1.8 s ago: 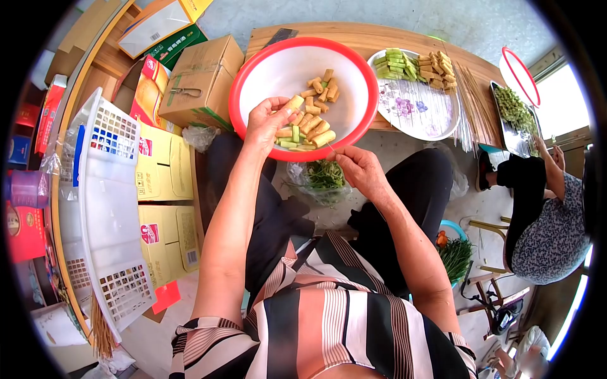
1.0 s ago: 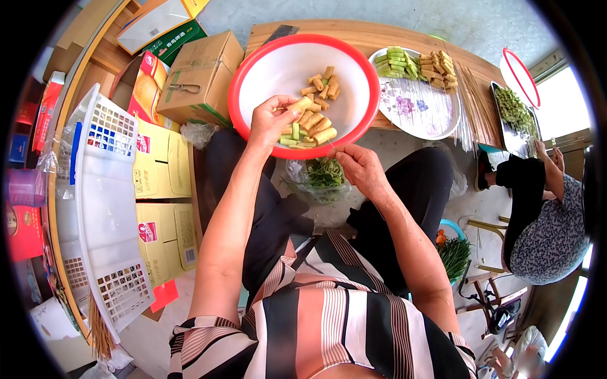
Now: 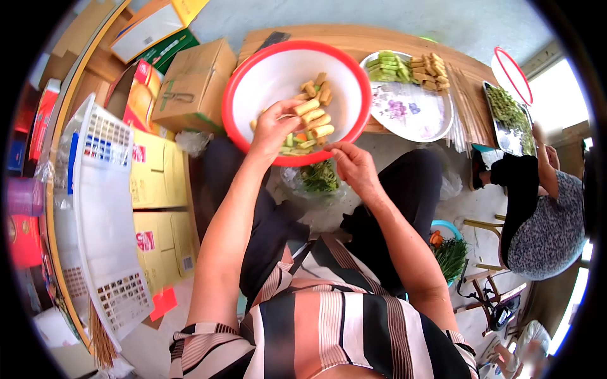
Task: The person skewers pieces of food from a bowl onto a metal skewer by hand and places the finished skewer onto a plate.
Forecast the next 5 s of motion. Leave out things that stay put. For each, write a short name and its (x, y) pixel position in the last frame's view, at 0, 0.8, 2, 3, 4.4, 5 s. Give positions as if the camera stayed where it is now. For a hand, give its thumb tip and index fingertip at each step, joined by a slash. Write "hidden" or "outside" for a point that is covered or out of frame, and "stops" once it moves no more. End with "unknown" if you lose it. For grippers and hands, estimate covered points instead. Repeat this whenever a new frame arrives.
metal skewer with tofu rolls: (326, 139) (407, 90) (417, 76) hidden hidden hidden
thin metal skewer: hidden hidden hidden hidden (466, 190) (351, 190)
tan tofu roll piece: (306, 107) (396, 65) hidden hidden hidden hidden
left hand: (298, 117)/(299, 105) (298, 119)/(302, 111) (314, 124)/(317, 117) (306, 239)/(303, 237) (366, 206)/(368, 204) (350, 173)/(358, 182)
right hand: (333, 152)/(326, 152) (413, 103)/(407, 103) (414, 78)/(416, 82) (450, 158)/(446, 157) (466, 236)/(462, 244) (383, 222)/(373, 219)

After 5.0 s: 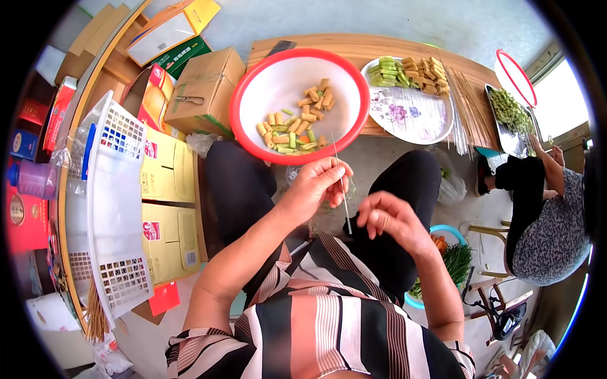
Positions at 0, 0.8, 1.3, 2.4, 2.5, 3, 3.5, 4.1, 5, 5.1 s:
thin metal skewer: (341, 182) (356, 170) (341, 182) (339, 176) (339, 176) (338, 176) (338, 176) (343, 175) (355, 170) (351, 172)
tan tofu roll piece: hidden hidden (299, 112) (306, 122) (306, 122) (306, 122) (308, 124) (326, 139) (342, 133) (336, 137)
left hand: (340, 166)/(348, 175) (284, 140)/(279, 136) (294, 114)/(300, 114) (299, 121)/(310, 125) (300, 121)/(310, 125) (301, 122)/(310, 125) (302, 124)/(311, 126) (321, 138)/(327, 144) (315, 117)/(317, 116) (307, 117)/(312, 115)
right hand: (372, 212)/(364, 211) (356, 153)/(346, 155) (327, 148)/(316, 148) (332, 158)/(320, 157) (331, 158)/(320, 157) unknown

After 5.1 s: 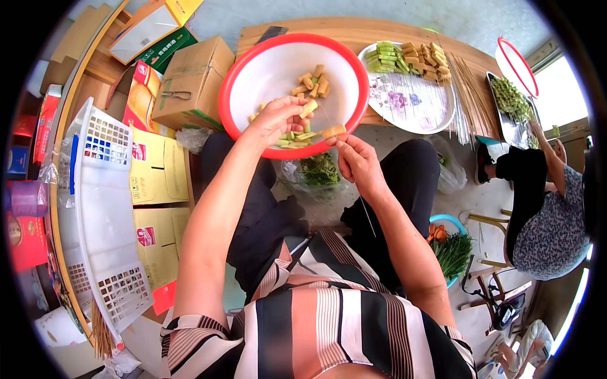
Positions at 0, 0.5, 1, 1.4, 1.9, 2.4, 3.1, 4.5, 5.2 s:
tan tofu roll piece: (334, 132) (326, 141) (326, 141) (326, 142) (324, 142) (322, 133) (323, 129) (339, 123) (327, 137)
tan tofu roll piece: (308, 108) (306, 109) (307, 111) (307, 110) (310, 112) (321, 123) (321, 118) (336, 114) (322, 128)
left hand: (301, 109)/(306, 106) (295, 109)/(304, 106) (297, 110)/(304, 107) (297, 111)/(305, 107) (298, 112)/(304, 108) (310, 123)/(316, 120) (311, 119)/(318, 115) (295, 121)/(296, 119) (295, 100)/(303, 101)
right hand: (342, 141)/(329, 146) (333, 150)/(321, 155) unknown

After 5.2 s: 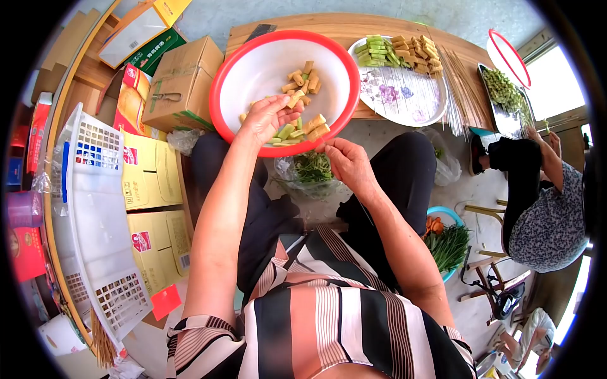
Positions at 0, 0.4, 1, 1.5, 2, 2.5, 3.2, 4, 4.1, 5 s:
thin metal skewer: (335, 161) (334, 161) (334, 161) (333, 161) (340, 153) (344, 151) (333, 153) (332, 154) (332, 154) (328, 149)
tan tofu roll piece: (319, 133) (318, 133) (318, 133) (317, 133) (327, 122) (331, 121) (320, 132) stops
tan tofu roll piece: (314, 124) (314, 124) (313, 124) (313, 124) (323, 113) (327, 112) (315, 123) stops
tan tofu roll piece: (295, 99) (295, 100) (295, 102) (300, 108) (320, 104) (324, 104) (310, 116) stops
left hand: (286, 97)/(294, 97) (286, 96)/(294, 98) (286, 99)/(293, 101) (294, 106)/(300, 108) (299, 107)/(303, 107) (292, 123)/(292, 115) (291, 101)/(296, 96) (294, 104)/(299, 98) (296, 105)/(300, 99) (292, 102)/(291, 95)

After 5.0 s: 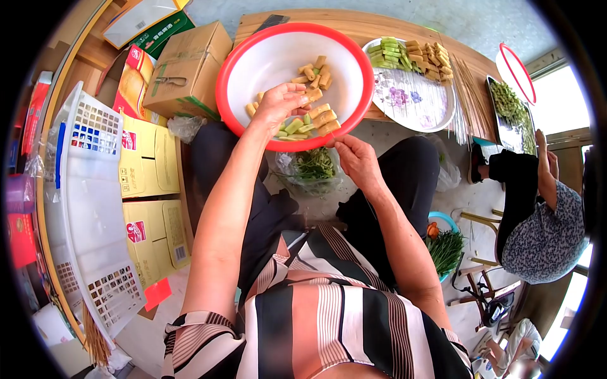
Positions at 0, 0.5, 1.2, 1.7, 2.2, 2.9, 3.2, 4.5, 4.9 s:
thin metal skewer: (340, 148) (340, 147) (332, 143) (328, 139) (327, 132) (338, 114) (417, 81) (425, 67) (425, 67)
tan tofu roll piece: (329, 128) (329, 126) (321, 121) (321, 120) (322, 114) (317, 80) (408, 53) hidden hidden
tan tofu roll piece: (324, 118) (324, 118) (319, 110) (320, 110) (322, 104) (312, 71) (404, 46) hidden hidden
tan tofu roll piece: (320, 111) (319, 109) (318, 101) (319, 100) (318, 95) (305, 64) (399, 39) hidden hidden
tan tofu roll piece: (313, 96) (317, 100) (316, 91) (314, 92) (309, 86) (299, 57) (395, 32) hidden hidden
left hand: (306, 96)/(305, 89) (310, 101)/(310, 92) (310, 89)/(312, 92) (312, 90)/(312, 94) (319, 90)/(309, 83) (284, 67)/(285, 62) (295, 68)/(296, 64) (316, 82)/(324, 87) (317, 85)/(323, 90)
right hand: (337, 145)/(331, 149) (337, 144)/(331, 146) (331, 136)/(320, 139) (325, 131)/(316, 135) (325, 131)/(318, 134) (356, 132)/(355, 124) (424, 92)/(422, 92) (457, 146)/(454, 149) (450, 136)/(446, 139)

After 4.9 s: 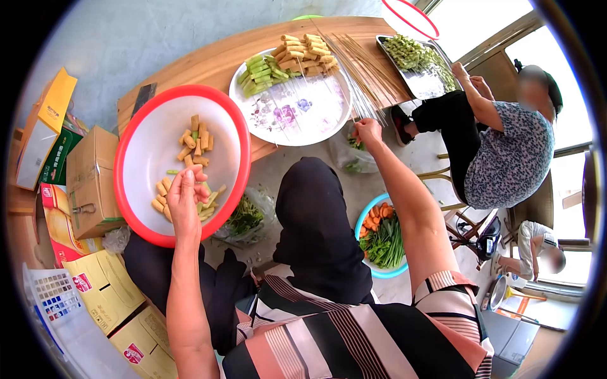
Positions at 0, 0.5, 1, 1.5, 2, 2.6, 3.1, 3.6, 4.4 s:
thin metal skewer: hidden (363, 114) (360, 163) (240, 258) (271, 198) (261, 209) (241, 233) (248, 249) (251, 247)
left hand: (187, 171)/(197, 169) (187, 171)/(197, 169) (212, 186)/(222, 182) (242, 240)/(250, 249) (199, 138)/(190, 131) (214, 152)/(208, 148) (173, 189)/(184, 183) (171, 192)/(185, 190) (177, 191)/(189, 189)
right hand: (356, 124)/(354, 128) (366, 132)/(364, 137) (370, 223)/(366, 229) (253, 226)/(247, 221) (268, 179)/(255, 187) (259, 181)/(247, 189) (230, 224)/(217, 214) (229, 238)/(218, 236) (231, 236)/(220, 233)

